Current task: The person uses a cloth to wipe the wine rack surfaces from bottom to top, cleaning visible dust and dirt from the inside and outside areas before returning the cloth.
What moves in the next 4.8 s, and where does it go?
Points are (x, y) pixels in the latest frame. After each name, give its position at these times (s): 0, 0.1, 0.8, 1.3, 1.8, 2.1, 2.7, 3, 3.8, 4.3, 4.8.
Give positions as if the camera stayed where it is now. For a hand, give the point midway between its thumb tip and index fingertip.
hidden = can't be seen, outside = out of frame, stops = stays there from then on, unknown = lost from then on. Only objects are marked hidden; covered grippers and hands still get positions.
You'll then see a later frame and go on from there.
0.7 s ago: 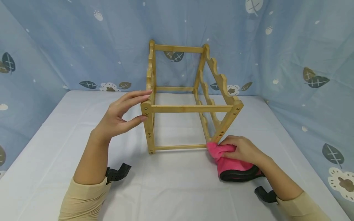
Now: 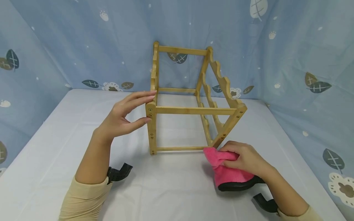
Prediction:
pink cloth with black trim: (230, 170) (225, 170) (168, 136) (168, 151) (169, 161) (170, 167) (170, 169) (170, 168) (166, 139) (174, 138) (189, 138)
right hand: (218, 161) (215, 160) (161, 125) (158, 137) (158, 150) (158, 157) (158, 160) (159, 157) (166, 127) (176, 125) (195, 124)

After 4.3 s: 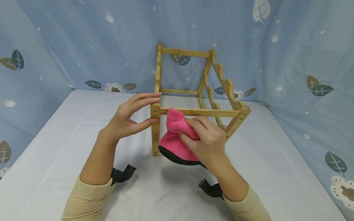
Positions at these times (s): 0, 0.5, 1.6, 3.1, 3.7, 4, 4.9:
pink cloth with black trim: (179, 139) (194, 139) (226, 144) (180, 176) (189, 175) (196, 175) (217, 175)
right hand: (180, 126) (199, 125) (236, 133) (171, 161) (183, 160) (192, 160) (216, 160)

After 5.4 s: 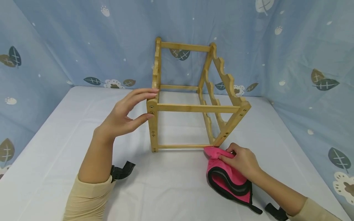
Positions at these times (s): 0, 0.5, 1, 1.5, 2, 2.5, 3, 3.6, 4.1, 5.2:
wooden wine rack: (189, 96) (184, 96) (180, 97) (181, 98) (181, 98) (180, 99) (183, 105) (198, 104) (201, 103) (184, 94)
pink cloth with black trim: (227, 174) (237, 167) (248, 149) (248, 148) (248, 148) (248, 149) (248, 150) (248, 150) (252, 152) (250, 153)
left hand: (152, 106) (143, 103) (131, 101) (166, 104) (235, 111) (232, 110) (230, 129) (209, 131) (180, 123) (128, 82)
right hand: (224, 158) (236, 153) (248, 136) (248, 136) (250, 136) (250, 136) (250, 136) (250, 137) (253, 139) (250, 139)

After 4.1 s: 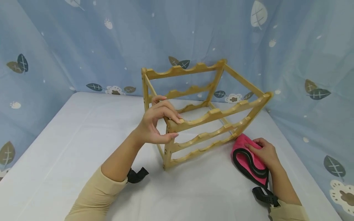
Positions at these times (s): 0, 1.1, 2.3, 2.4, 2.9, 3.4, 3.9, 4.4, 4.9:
wooden wine rack: (197, 110) (182, 101) stops
pink cloth with black trim: (249, 158) (247, 159) (254, 128) (252, 127) (246, 126) (240, 138) (234, 148) (233, 158) (233, 160)
left hand: (177, 128) (130, 89) (128, 95) stops
right hand: (250, 145) (247, 146) (264, 116) (263, 116) (254, 116) (245, 129) (238, 139) (232, 145) (229, 150)

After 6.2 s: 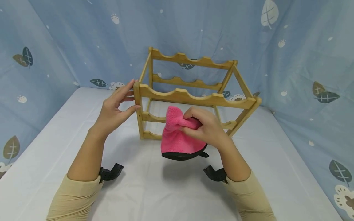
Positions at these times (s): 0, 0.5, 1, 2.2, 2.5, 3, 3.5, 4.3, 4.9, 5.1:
pink cloth with black trim: (180, 135) (153, 124) (142, 123) (147, 155) (150, 158) (153, 138) (145, 119) (170, 120) (191, 123) (199, 123)
left hand: (134, 96) (133, 104) (131, 103) (136, 94) stops
right hand: (182, 126) (153, 113) (140, 109) (143, 141) (145, 143) (153, 127) (147, 106) (177, 107) (200, 109) (209, 110)

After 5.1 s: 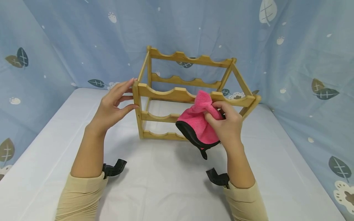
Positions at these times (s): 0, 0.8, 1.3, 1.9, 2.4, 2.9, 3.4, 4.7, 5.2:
pink cloth with black trim: (199, 122) (239, 126) (211, 137) (164, 144) (155, 142) (163, 142) (178, 142) (235, 150) (217, 159)
right hand: (209, 109) (252, 112) (217, 124) (161, 132) (151, 129) (162, 128) (178, 127) (242, 137) (218, 147)

